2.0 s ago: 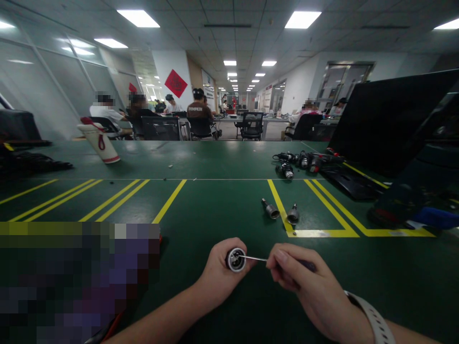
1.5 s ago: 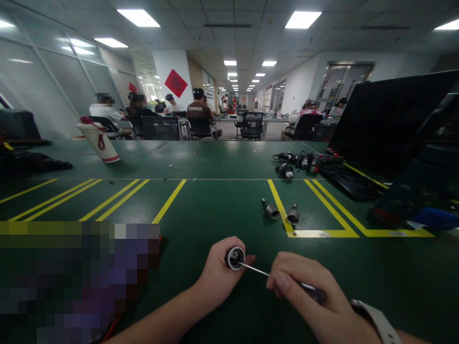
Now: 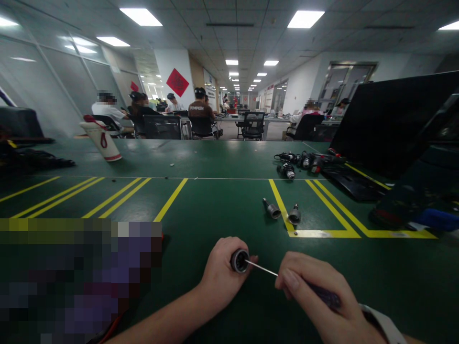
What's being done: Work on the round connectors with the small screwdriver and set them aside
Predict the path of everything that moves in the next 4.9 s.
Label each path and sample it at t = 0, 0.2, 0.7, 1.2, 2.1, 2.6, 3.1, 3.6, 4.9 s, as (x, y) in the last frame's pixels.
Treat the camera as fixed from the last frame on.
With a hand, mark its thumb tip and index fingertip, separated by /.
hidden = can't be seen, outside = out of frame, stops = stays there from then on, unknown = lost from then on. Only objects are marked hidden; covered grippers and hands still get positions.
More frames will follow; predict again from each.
small purple-handled screwdriver: (294, 282) (290, 286) (295, 274) (290, 267) (291, 264) (290, 274) (294, 265) (299, 265) (312, 205)
dark round connector with silver rim: (240, 261) (244, 263) (247, 260) (248, 268) (247, 272) (246, 269) (244, 266) (244, 265) (273, 218)
left hand: (253, 258)/(245, 261) (254, 264)/(249, 259) (259, 269)/(254, 265) (256, 269)/(256, 271) (256, 272)/(255, 275) (257, 272)/(254, 272) (257, 271)/(253, 271) (260, 274)/(255, 268) (283, 228)/(281, 197)
right hand: (286, 271)/(282, 298) (279, 277)/(275, 300) (281, 259)/(283, 289) (277, 251)/(281, 284) (279, 247)/(282, 279) (277, 258)/(283, 290) (283, 249)/(286, 280) (290, 244)/(296, 279) (317, 195)/(312, 193)

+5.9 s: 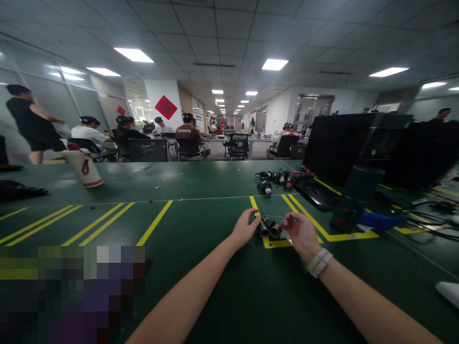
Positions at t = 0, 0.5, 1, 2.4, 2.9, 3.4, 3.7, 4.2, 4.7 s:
small purple-handled screwdriver: (288, 224) (281, 226) (290, 215) (278, 224) (259, 314) (257, 314) (264, 283) (266, 297) (277, 290)
dark round connector with silver rim: (275, 231) (275, 231) (275, 231) (272, 232) (238, 338) (228, 336) (220, 336) (222, 323) (223, 313)
round metal connector: (263, 228) (261, 232) (260, 231) (243, 237) stops
left hand: (262, 217)/(261, 210) (264, 224)/(264, 221) (254, 231)/(260, 218) unknown
right hand: (288, 208)/(284, 206) (279, 211)/(276, 208) (283, 212)/(281, 211) (274, 231)/(272, 226) outside/(246, 334) (249, 343)/(242, 324) (258, 291)/(253, 288) (258, 286)/(255, 297) (264, 281)/(269, 302)

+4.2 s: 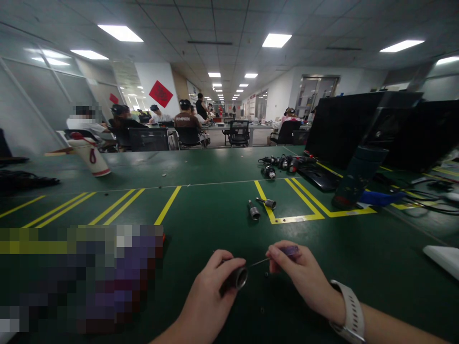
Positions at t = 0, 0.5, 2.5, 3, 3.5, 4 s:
small purple-handled screwdriver: (275, 256) (285, 250) hidden hidden (323, 323) (283, 286)
dark round connector with silver rim: (238, 277) (240, 268) (245, 298) (244, 298) (241, 290) (241, 285)
left hand: (231, 285)/(248, 266) (245, 280)/(244, 251) (248, 300)/(254, 283) (248, 298)/(253, 282) (246, 287)/(250, 275) (245, 285)/(248, 266)
right hand: (269, 247)/(266, 257) (274, 243)/(278, 260) unknown

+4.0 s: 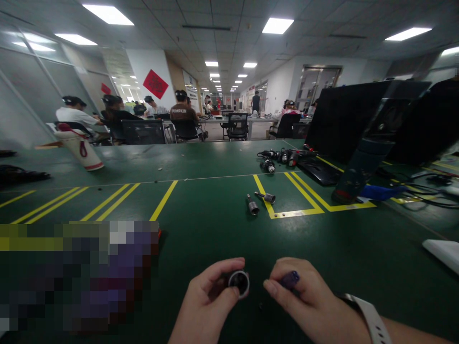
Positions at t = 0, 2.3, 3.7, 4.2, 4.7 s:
small purple-handled screwdriver: (283, 285) hidden (327, 217) (300, 204) (297, 213)
dark round connector with silver rim: (239, 284) (242, 296) (244, 298) (246, 291) (248, 284)
left hand: (243, 284)/(246, 264) (239, 290)/(254, 280) (248, 292)/(255, 281) unknown

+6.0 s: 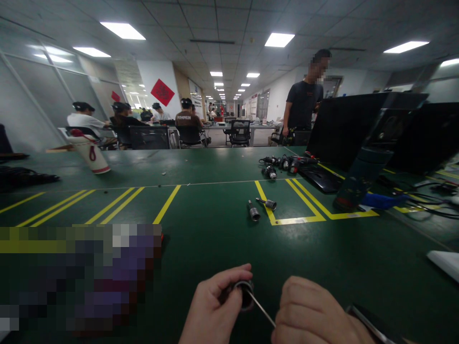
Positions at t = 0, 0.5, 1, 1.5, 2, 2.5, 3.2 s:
small purple-handled screwdriver: hidden hidden (284, 320) (282, 229) (302, 206) (286, 219) (275, 252)
dark round connector with silver rim: (242, 294) (243, 295) (241, 294) (281, 238) (301, 201) stops
round metal connector: (253, 212) (253, 212) (253, 212) (253, 212) (256, 206) (256, 236) (232, 251)
left hand: (247, 287)/(255, 278) (249, 286)/(255, 275) (249, 285)/(255, 279) (262, 253)/(256, 233) (257, 222)/(270, 214) (253, 241)/(264, 230) (235, 268)/(251, 258)

